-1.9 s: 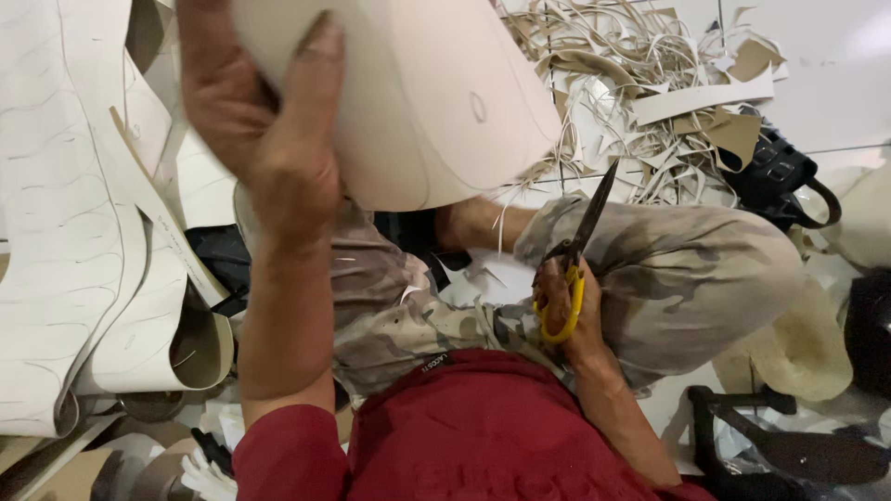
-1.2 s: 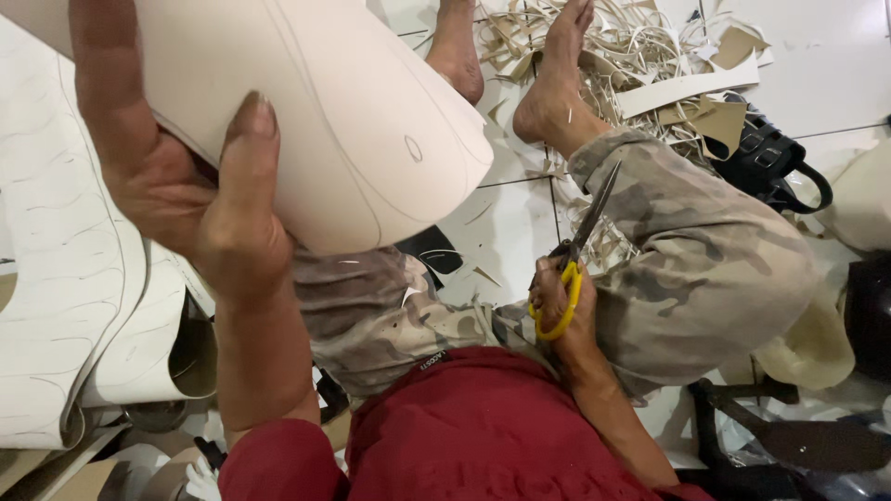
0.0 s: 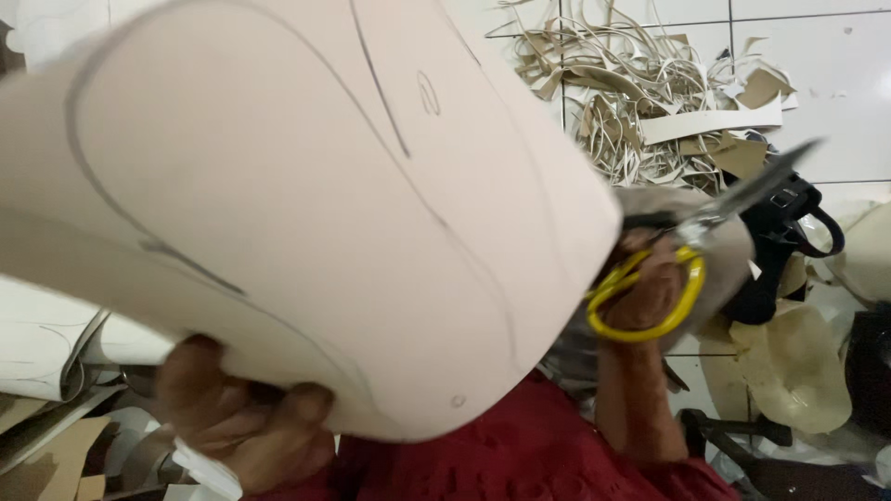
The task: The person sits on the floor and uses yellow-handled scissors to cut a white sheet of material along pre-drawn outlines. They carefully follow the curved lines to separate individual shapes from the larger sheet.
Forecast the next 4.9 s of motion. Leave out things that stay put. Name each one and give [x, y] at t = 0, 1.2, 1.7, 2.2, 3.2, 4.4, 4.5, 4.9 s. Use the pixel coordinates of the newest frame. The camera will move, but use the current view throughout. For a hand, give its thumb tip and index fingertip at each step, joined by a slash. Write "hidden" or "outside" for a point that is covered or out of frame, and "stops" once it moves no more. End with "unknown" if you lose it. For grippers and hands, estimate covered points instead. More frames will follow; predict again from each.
yellow-handled scissors: [682, 239] [558, 362] [557, 346] [555, 353] [552, 351] [539, 312] [540, 306] [539, 264]
white sheet with drawn outlines: [320, 209] [560, 160] [567, 180] [558, 190] [563, 199] [557, 193] [558, 190] [569, 192]
left hand: [311, 389]/[189, 346] [498, 205]/[502, 170] [523, 254]/[517, 199] [509, 246]/[512, 198] [514, 264]/[517, 212] [494, 241]/[491, 184] [494, 236]/[491, 183] [493, 225]/[482, 171]
right hand: [658, 259]/[630, 254] [546, 378]/[539, 384] [549, 354]/[538, 370] [541, 360]/[546, 380] [530, 343]/[523, 352] [532, 310]/[517, 332] [533, 308]/[519, 332] [536, 261]/[523, 293]

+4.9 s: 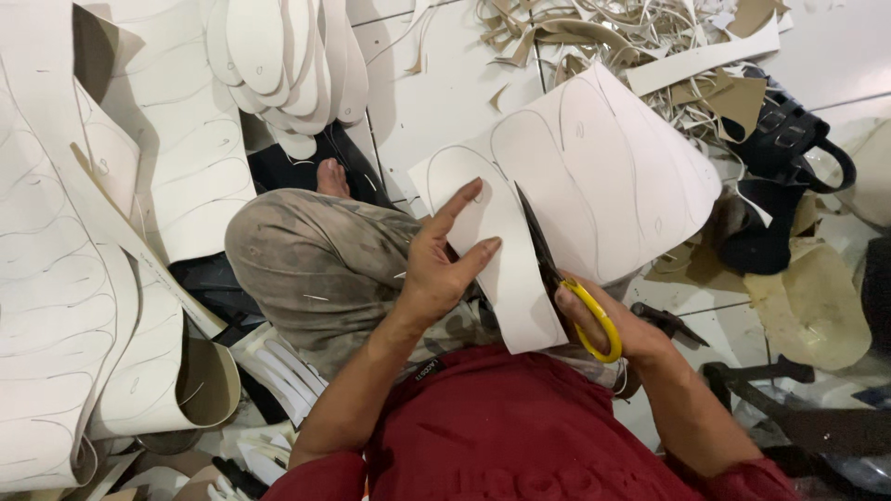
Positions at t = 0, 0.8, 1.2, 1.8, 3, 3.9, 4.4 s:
yellow-handled scissors: [557, 278] [544, 251] [515, 235] [485, 230] [490, 276] [495, 284] [486, 273]
white sheet with drawn outlines: [578, 192] [585, 185] [569, 176] stops
white insole-shaped cutout: hidden hidden [459, 255] [391, 198] [326, 165] [340, 170] [339, 156]
left hand: [498, 241]/[475, 182] [488, 249]/[468, 184] [465, 257]/[451, 196] [435, 262]/[423, 213] [406, 227]/[368, 170] [404, 228]/[379, 172] [388, 214]/[351, 154]
right hand: [553, 278]/[544, 312] [545, 261]/[552, 282] [504, 246]/[513, 266] [457, 253]/[470, 268] [489, 288]/[488, 300] [482, 285]/[479, 297] [478, 293]/[472, 294]

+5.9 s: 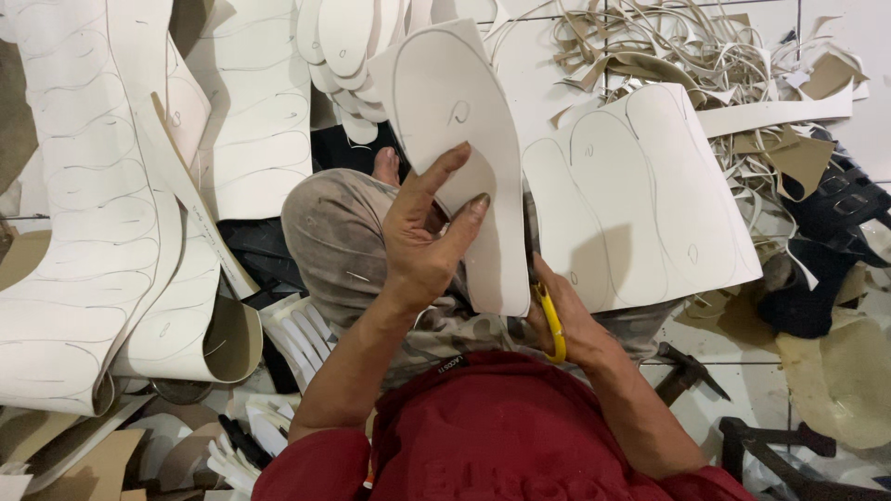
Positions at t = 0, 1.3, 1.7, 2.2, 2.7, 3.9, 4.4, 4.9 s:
yellow-handled scissors: [540, 289] [551, 268] [549, 261] [555, 258] [554, 261] [559, 257] [565, 252] [570, 256]
white insole-shaped cutout: [466, 167] [492, 191] [492, 202] [501, 223] [498, 222] [497, 242] [494, 247] [475, 250]
left hand: [481, 203]/[470, 167] [510, 224]/[486, 169] [491, 218]/[483, 180] [502, 232]/[492, 172] [498, 234]/[488, 173] [502, 245]/[498, 182] [505, 253]/[512, 192] [491, 252]/[508, 193]
right hand: [518, 299]/[506, 270] [511, 297]/[515, 251] [546, 270]/[529, 281] [549, 268]/[524, 264] [545, 269]/[525, 276] [550, 269]/[536, 281] [554, 268]/[537, 269] [561, 274]/[560, 283]

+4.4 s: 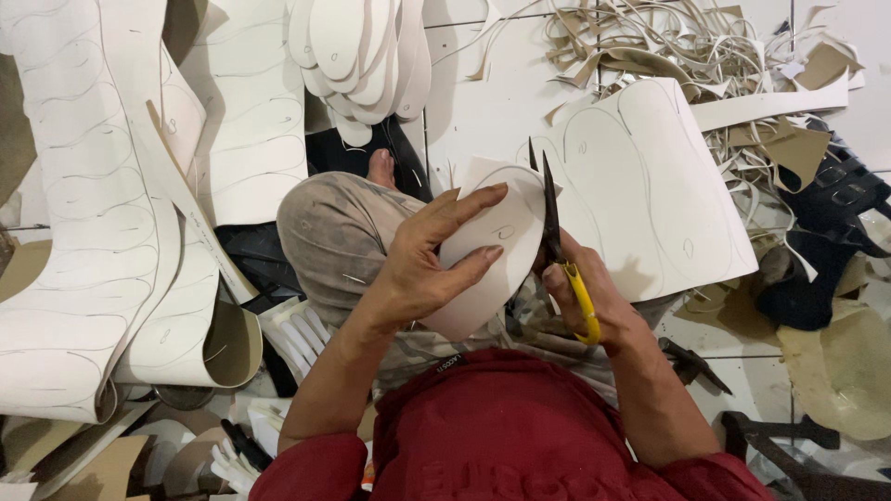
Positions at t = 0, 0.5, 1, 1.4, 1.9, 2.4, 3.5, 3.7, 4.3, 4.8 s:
yellow-handled scissors: [558, 250] [564, 254] [568, 264] [579, 232] [564, 234] [564, 238] [565, 255] [561, 240] [554, 248] [558, 253]
white insole-shaped cutout: [484, 248] [465, 252] [446, 251] [468, 173] [430, 216] [418, 216] [383, 168] [438, 104] [442, 123] [442, 115]
left hand: [497, 253]/[501, 193] [482, 252]/[497, 193] [462, 257]/[482, 189] [444, 242]/[470, 201] [521, 259]/[524, 220] [511, 239]/[517, 221] [465, 220]/[468, 218] [463, 168]/[364, 120] [508, 201]/[476, 146] [500, 203]/[474, 141]
right hand: [548, 267]/[531, 268] [555, 273]/[556, 282] [565, 278]/[571, 292] [569, 242]/[551, 276] [548, 256]/[532, 262] [555, 254]/[537, 267] [558, 270]/[555, 281] [553, 251]/[538, 279] [548, 256]/[525, 262] [548, 265]/[538, 288]

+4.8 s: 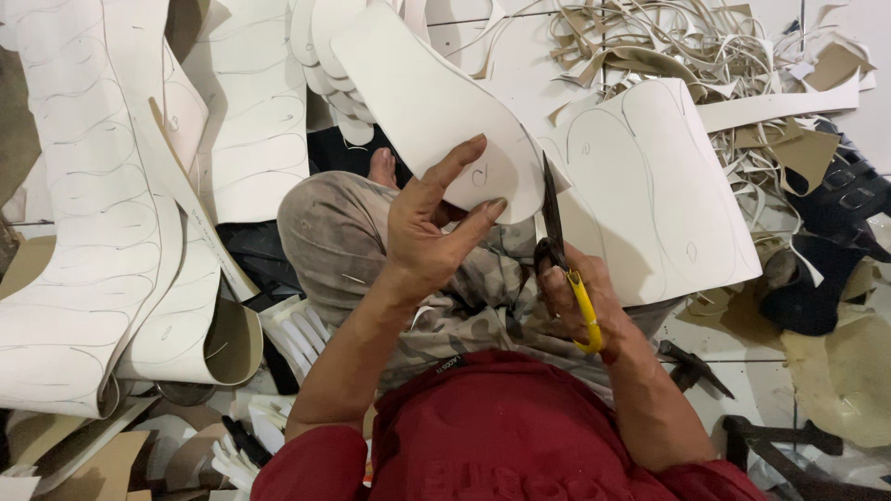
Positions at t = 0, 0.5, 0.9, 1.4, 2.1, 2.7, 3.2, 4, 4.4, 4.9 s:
yellow-handled scissors: [560, 256] [551, 264] [553, 250] [552, 253] [548, 259] [548, 268] [557, 262] [578, 304] [562, 267] [543, 224]
white insole-shaped cutout: [443, 117] [437, 122] [447, 120] [455, 137] [476, 146] [472, 157] [496, 181] [506, 203] [514, 206] [515, 237]
left hand: [500, 206]/[474, 144] [496, 207]/[477, 146] [498, 213]/[479, 150] [485, 208]/[466, 143] [493, 219]/[479, 151] [483, 203]/[471, 132] [496, 216]/[485, 145] [498, 219]/[482, 152] [506, 217]/[487, 152] [492, 203]/[486, 167]
right hand: [549, 268]/[539, 291] [538, 275]/[533, 282] [548, 265]/[536, 279] [541, 268]/[544, 281] [532, 277]/[521, 264] [536, 279]/[529, 285] [540, 283]/[518, 265] [539, 279]/[537, 284] [536, 301]/[527, 269] [534, 310]/[529, 267]

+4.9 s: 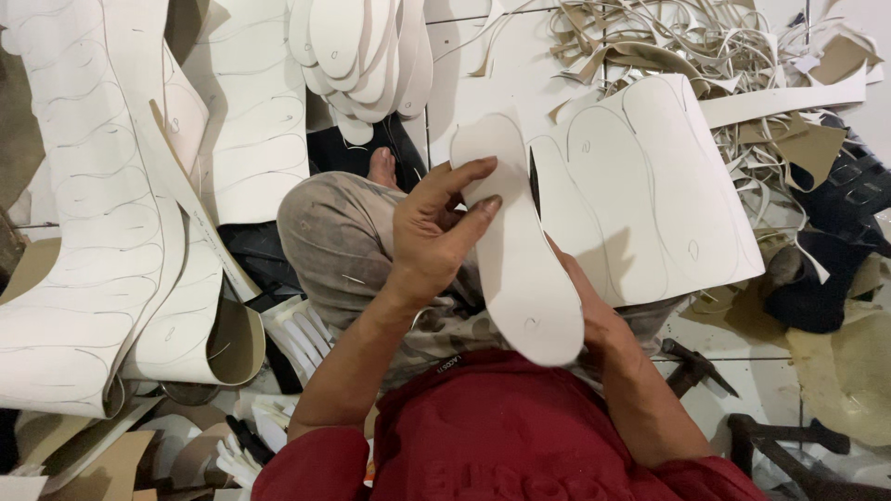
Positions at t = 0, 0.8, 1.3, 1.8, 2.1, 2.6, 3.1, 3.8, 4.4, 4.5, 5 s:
yellow-handled scissors: [543, 223] [561, 270] [555, 248] [556, 245] [557, 245] [566, 251] [575, 257] [569, 242] [549, 241] [549, 241] [553, 247]
white insole-shaped cutout: [512, 237] [520, 250] [513, 252] [503, 250] [493, 256] [477, 259] [467, 262] [435, 151] [439, 171] [444, 173] [427, 169]
left hand: [489, 202]/[483, 166] [501, 216]/[492, 169] [520, 234]/[514, 184] [515, 235]/[515, 185] [510, 238]/[515, 188] [498, 240]/[510, 203] [488, 247]/[510, 211] [463, 185]/[440, 148] [518, 207]/[504, 170] [519, 204]/[505, 168] [518, 206]/[508, 177]
right hand: [534, 310]/[529, 266] [524, 279]/[530, 272] [537, 255]/[526, 230] [537, 256]/[534, 260] [542, 258]/[539, 266] [553, 271]/[562, 274] [566, 275]/[583, 279] [557, 252]/[542, 254] [543, 264]/[519, 253] [541, 262]/[519, 251] [544, 257]/[526, 264]

